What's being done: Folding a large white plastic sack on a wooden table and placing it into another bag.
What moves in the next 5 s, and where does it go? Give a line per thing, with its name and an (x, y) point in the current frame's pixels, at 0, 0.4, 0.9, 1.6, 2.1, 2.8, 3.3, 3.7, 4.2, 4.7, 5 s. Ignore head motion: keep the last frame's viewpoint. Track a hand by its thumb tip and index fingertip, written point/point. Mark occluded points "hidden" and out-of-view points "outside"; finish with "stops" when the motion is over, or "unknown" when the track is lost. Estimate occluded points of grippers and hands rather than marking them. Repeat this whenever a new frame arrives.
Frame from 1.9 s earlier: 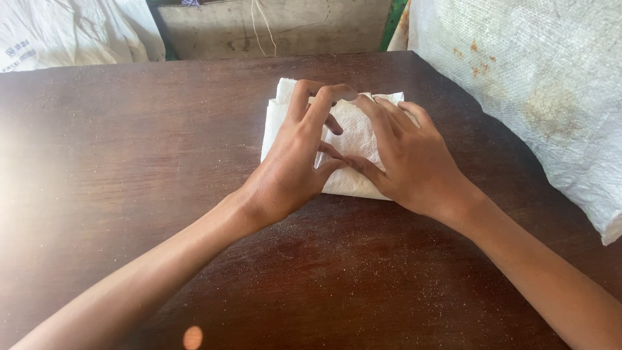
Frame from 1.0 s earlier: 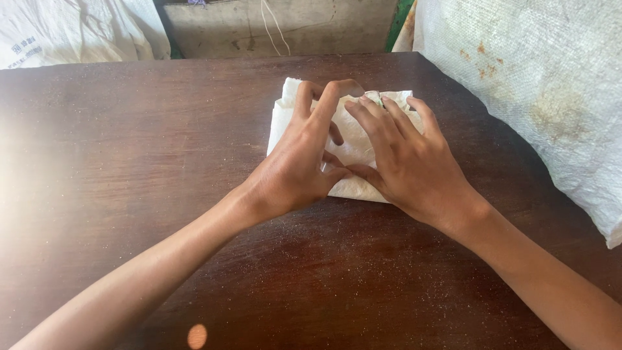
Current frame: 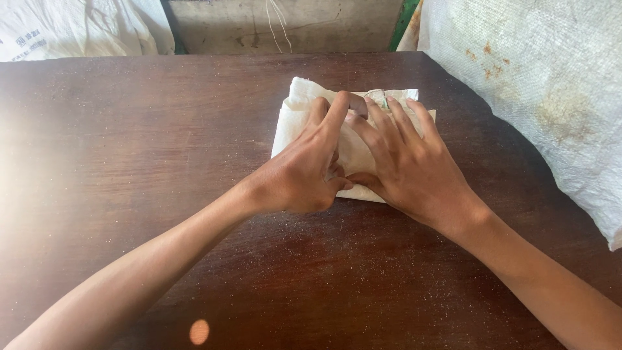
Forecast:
left hand: (342, 185)/(348, 95) (340, 182)/(347, 95) (347, 173)/(361, 75) (349, 180)/(366, 90) (352, 176)/(362, 84) (343, 186)/(343, 90) (341, 168)/(350, 72) (337, 153)/(348, 122) (349, 147)/(350, 130) (348, 144)/(350, 129) (340, 142)/(342, 115)
right hand: (346, 186)/(354, 115) (344, 187)/(355, 117) (344, 184)/(353, 116) (345, 179)/(356, 115) (346, 177)/(360, 111) (345, 182)/(366, 117) (347, 180)/(366, 117) (373, 154)/(375, 109) (382, 252)/(389, 238) (379, 198)/(378, 208) (360, 133)/(371, 79)

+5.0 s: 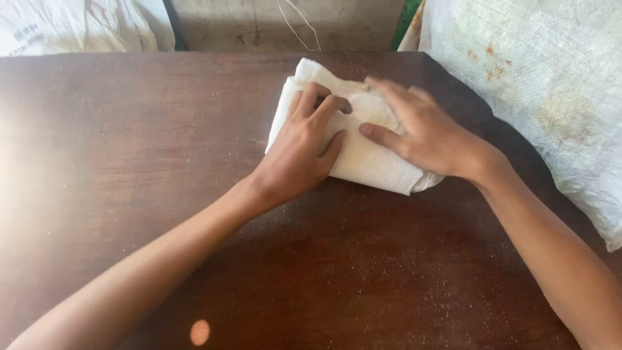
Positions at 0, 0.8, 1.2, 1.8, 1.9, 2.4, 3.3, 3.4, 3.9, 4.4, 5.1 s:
folded white plastic sack: (357, 132) (384, 182) (447, 208) (591, 283) (598, 294) outside outside outside outside outside outside
large stained woven bag: (541, 83) (541, 83) (541, 83) (541, 83) (541, 83) outside outside outside outside (619, 103) (621, 131)
left hand: (345, 139)/(347, 111) (365, 158)/(337, 89) (432, 193)/(432, 97) outside outside outside outside/(582, 266) outside/(580, 280) (602, 268)/(543, 300) (598, 264)/(536, 293) (601, 262)/(548, 295)
right hand: (365, 130)/(376, 75) (395, 201)/(407, 132) (460, 233)/(464, 154) (563, 319)/(556, 261) outside outside outside outside outside (579, 201)/outside (615, 221)/outside

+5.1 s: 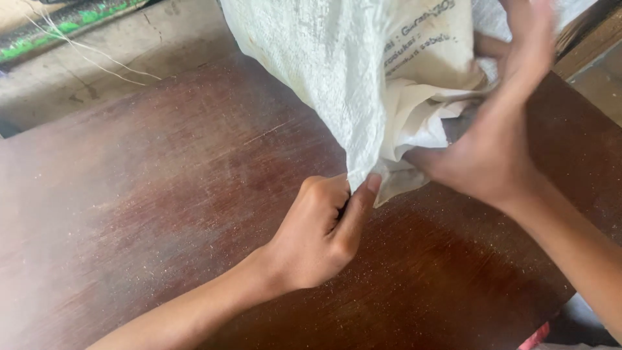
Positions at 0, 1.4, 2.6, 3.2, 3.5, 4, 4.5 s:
folded white plastic sack: (428, 78) (436, 116) (361, 122) (409, 105) (392, 109) hidden hidden
large stained woven bag: (355, 58) (384, 56) (390, 47) (387, 40) (340, 60) (153, 108) (153, 108)
left hand: (377, 182)/(356, 229) (350, 197)/(327, 246) (419, 206)/(404, 221) (431, 202)/(438, 162) (401, 221)/(414, 167) (182, 285)/(183, 271) outside
right hand: (381, 140)/(488, 13) (347, 145)/(354, 147) (396, 134)/(376, 112) (459, 148)/(423, 117) (436, 146)/(406, 89) (156, 233)/(97, 230) (23, 226)/outside

